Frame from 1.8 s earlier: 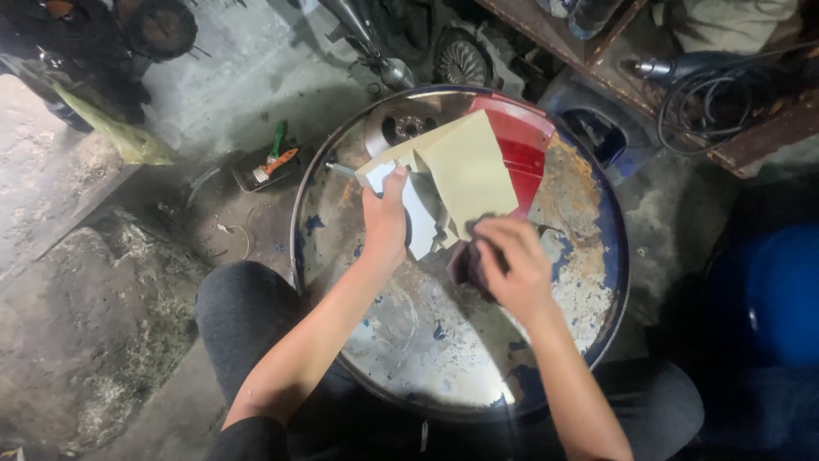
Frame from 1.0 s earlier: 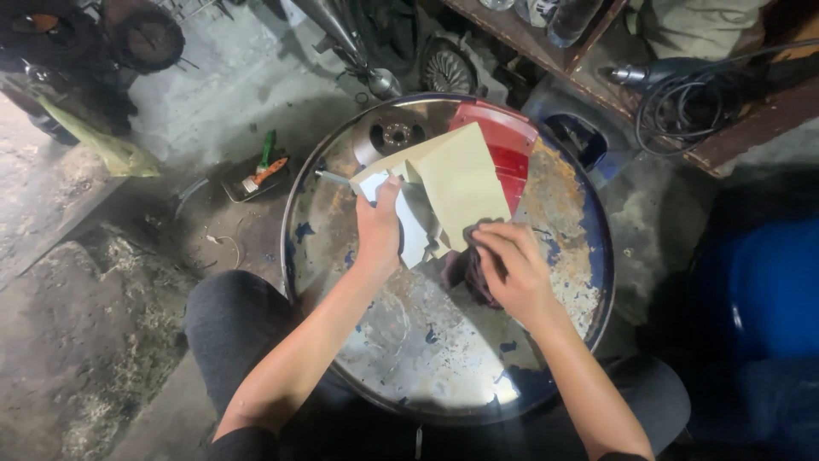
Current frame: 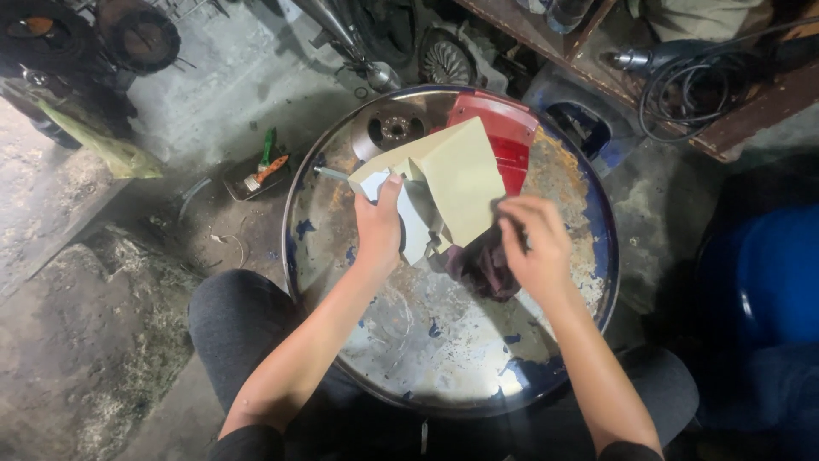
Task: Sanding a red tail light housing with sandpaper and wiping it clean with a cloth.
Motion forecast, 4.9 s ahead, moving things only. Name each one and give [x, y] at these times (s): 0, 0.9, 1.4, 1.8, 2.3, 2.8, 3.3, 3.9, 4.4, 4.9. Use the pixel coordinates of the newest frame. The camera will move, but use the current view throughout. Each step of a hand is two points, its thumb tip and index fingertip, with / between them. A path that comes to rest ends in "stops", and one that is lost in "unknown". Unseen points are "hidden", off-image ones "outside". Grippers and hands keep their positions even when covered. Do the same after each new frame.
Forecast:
cream plastic housing: [433, 183] [436, 184] [436, 185] [437, 186] [437, 184] [431, 174] [436, 177] [430, 155] [428, 149] [442, 178]
dark maroon cloth: [486, 262] [486, 264] [486, 264] [488, 263] [476, 262] [471, 257] [473, 263] [484, 237] [478, 230] [486, 258]
left hand: [401, 171]/[375, 173] [400, 176]/[382, 174] [402, 176]/[384, 172] [403, 175]/[379, 170] [406, 177]/[384, 172] [397, 168]/[376, 168] [399, 166]/[373, 166] [382, 162]/[375, 148] [381, 158]/[375, 146] [404, 180]/[381, 172]
right hand: [497, 218]/[495, 207] [502, 218]/[498, 207] [499, 222]/[496, 209] [505, 217]/[503, 205] [485, 230]/[480, 217] [482, 217]/[476, 206] [480, 229]/[474, 218] [503, 198]/[497, 183] [489, 202]/[488, 179] [502, 210]/[500, 198]

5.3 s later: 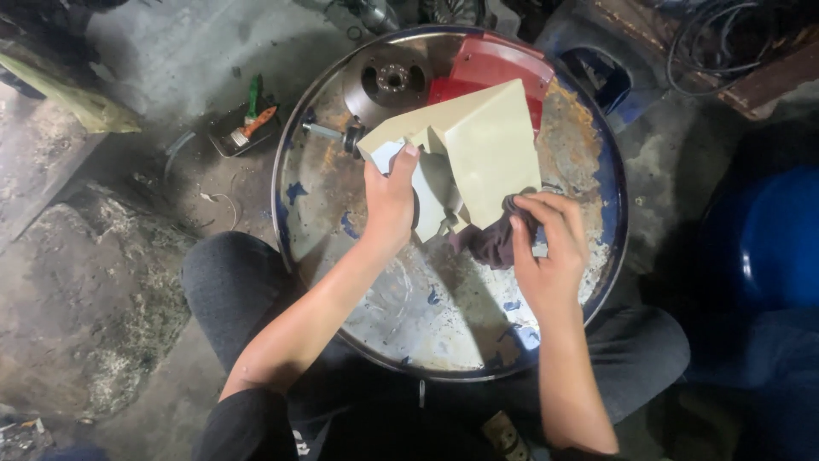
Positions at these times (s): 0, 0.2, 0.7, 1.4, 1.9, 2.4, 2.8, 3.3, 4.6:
cream plastic housing: [458, 154] [455, 152] [450, 151] [451, 147] [431, 131] [422, 116] [416, 109] [424, 109] [429, 126]
dark maroon cloth: [495, 237] [493, 238] [485, 235] [482, 233] [475, 215] [448, 213] [445, 214] [449, 222] [474, 235]
left hand: [418, 146]/[394, 135] [418, 141]/[394, 135] [410, 142]/[392, 134] [413, 138]/[393, 132] [392, 124]/[371, 127] [373, 109]/[355, 117] [364, 111]/[346, 116] [368, 108]/[348, 112] [386, 111]/[361, 113]
right hand: [516, 213]/[516, 198] [516, 206]/[516, 192] [506, 203]/[506, 188] [508, 200]/[509, 184] [503, 169]/[503, 152] [460, 185]/[452, 171] [460, 173]/[456, 161] [466, 184]/[459, 170] [473, 176]/[462, 164]

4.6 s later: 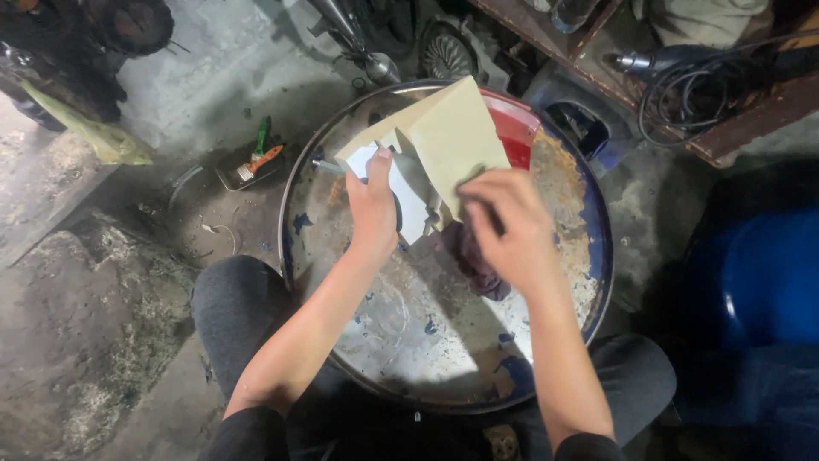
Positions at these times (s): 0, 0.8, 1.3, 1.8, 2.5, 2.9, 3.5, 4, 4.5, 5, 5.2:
cream plastic housing: [429, 154] [440, 172] [442, 175] [440, 174] [442, 177] stops
dark maroon cloth: [472, 254] [477, 262] [479, 262] [484, 260] [480, 263] [482, 264] [486, 263] [481, 264] [483, 264] [490, 266] [484, 264]
left hand: [391, 139]/[365, 141] [405, 155]/[379, 149] [408, 162]/[377, 153] [410, 163]/[376, 154] [409, 166]/[380, 156] stops
right hand: [471, 199]/[460, 188] [495, 217]/[491, 204] [502, 220]/[500, 209] [517, 213]/[516, 198] [498, 225]/[497, 213] [503, 222]/[502, 209] [518, 215]/[520, 202] [497, 228]/[494, 214] [510, 219]/[509, 206] [515, 222]/[516, 208] [505, 226]/[504, 213]

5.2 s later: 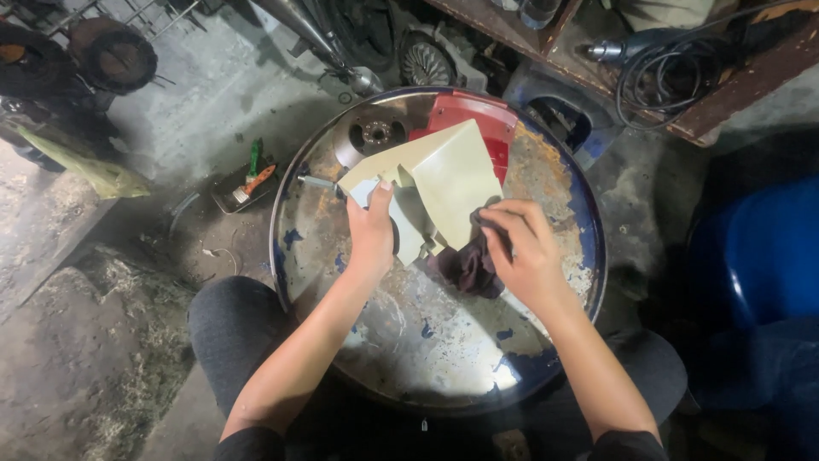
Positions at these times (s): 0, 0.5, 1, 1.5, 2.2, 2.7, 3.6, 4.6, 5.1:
right hand: [484, 224]/[481, 211] [489, 220]/[486, 208] [472, 233]/[467, 220] [491, 215]/[489, 202] [486, 217]/[485, 204] [483, 223]/[481, 211] [489, 222]/[482, 210] [497, 224]/[489, 213] [467, 234]/[459, 220]

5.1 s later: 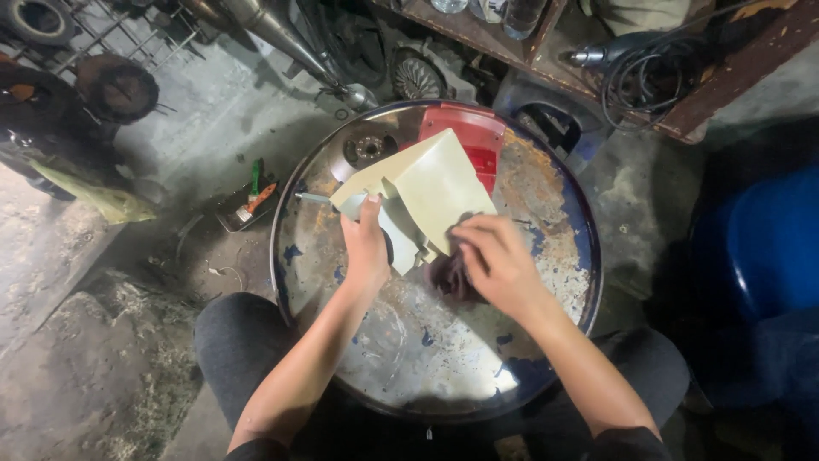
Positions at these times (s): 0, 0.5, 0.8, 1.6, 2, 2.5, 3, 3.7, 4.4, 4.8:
dark maroon cloth: [454, 273] [466, 268] [469, 267] [457, 268] [463, 268] stops
left hand: [376, 200]/[365, 185] [381, 200]/[362, 187] [382, 200]/[364, 185] [381, 195]/[364, 188] [381, 191]/[360, 186] [380, 185]/[361, 179] stops
right hand: [461, 241]/[453, 228] [477, 230]/[468, 218] [482, 223]/[475, 212] [464, 239]/[455, 229] [471, 231]/[462, 221] [488, 207]/[480, 196] [472, 225]/[468, 217] [485, 215]/[484, 207] [478, 225]/[476, 217] [487, 216]/[483, 210]

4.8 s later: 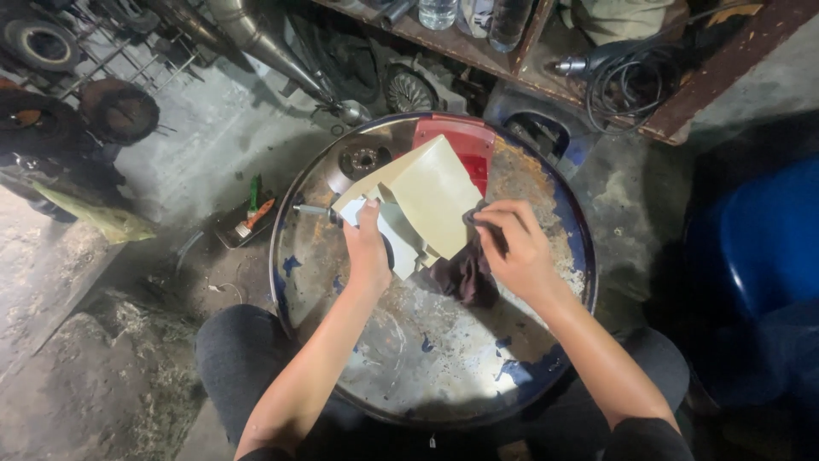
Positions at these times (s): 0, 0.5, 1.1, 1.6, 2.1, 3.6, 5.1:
cream plastic housing: [411, 202] [413, 202] [414, 203] [429, 219] [433, 227] [437, 228] [430, 221]
left hand: [377, 192]/[356, 190] [379, 192]/[357, 190] [383, 200]/[355, 193] [410, 234]/[376, 205] [439, 251]/[397, 214] [431, 246]/[395, 221] [410, 233]/[384, 211]
right hand: [480, 221]/[475, 215] [464, 234]/[461, 227] [471, 225]/[472, 213] [489, 220]/[493, 210] [479, 234]/[478, 233] [488, 235]/[490, 229] [492, 216]/[488, 213]

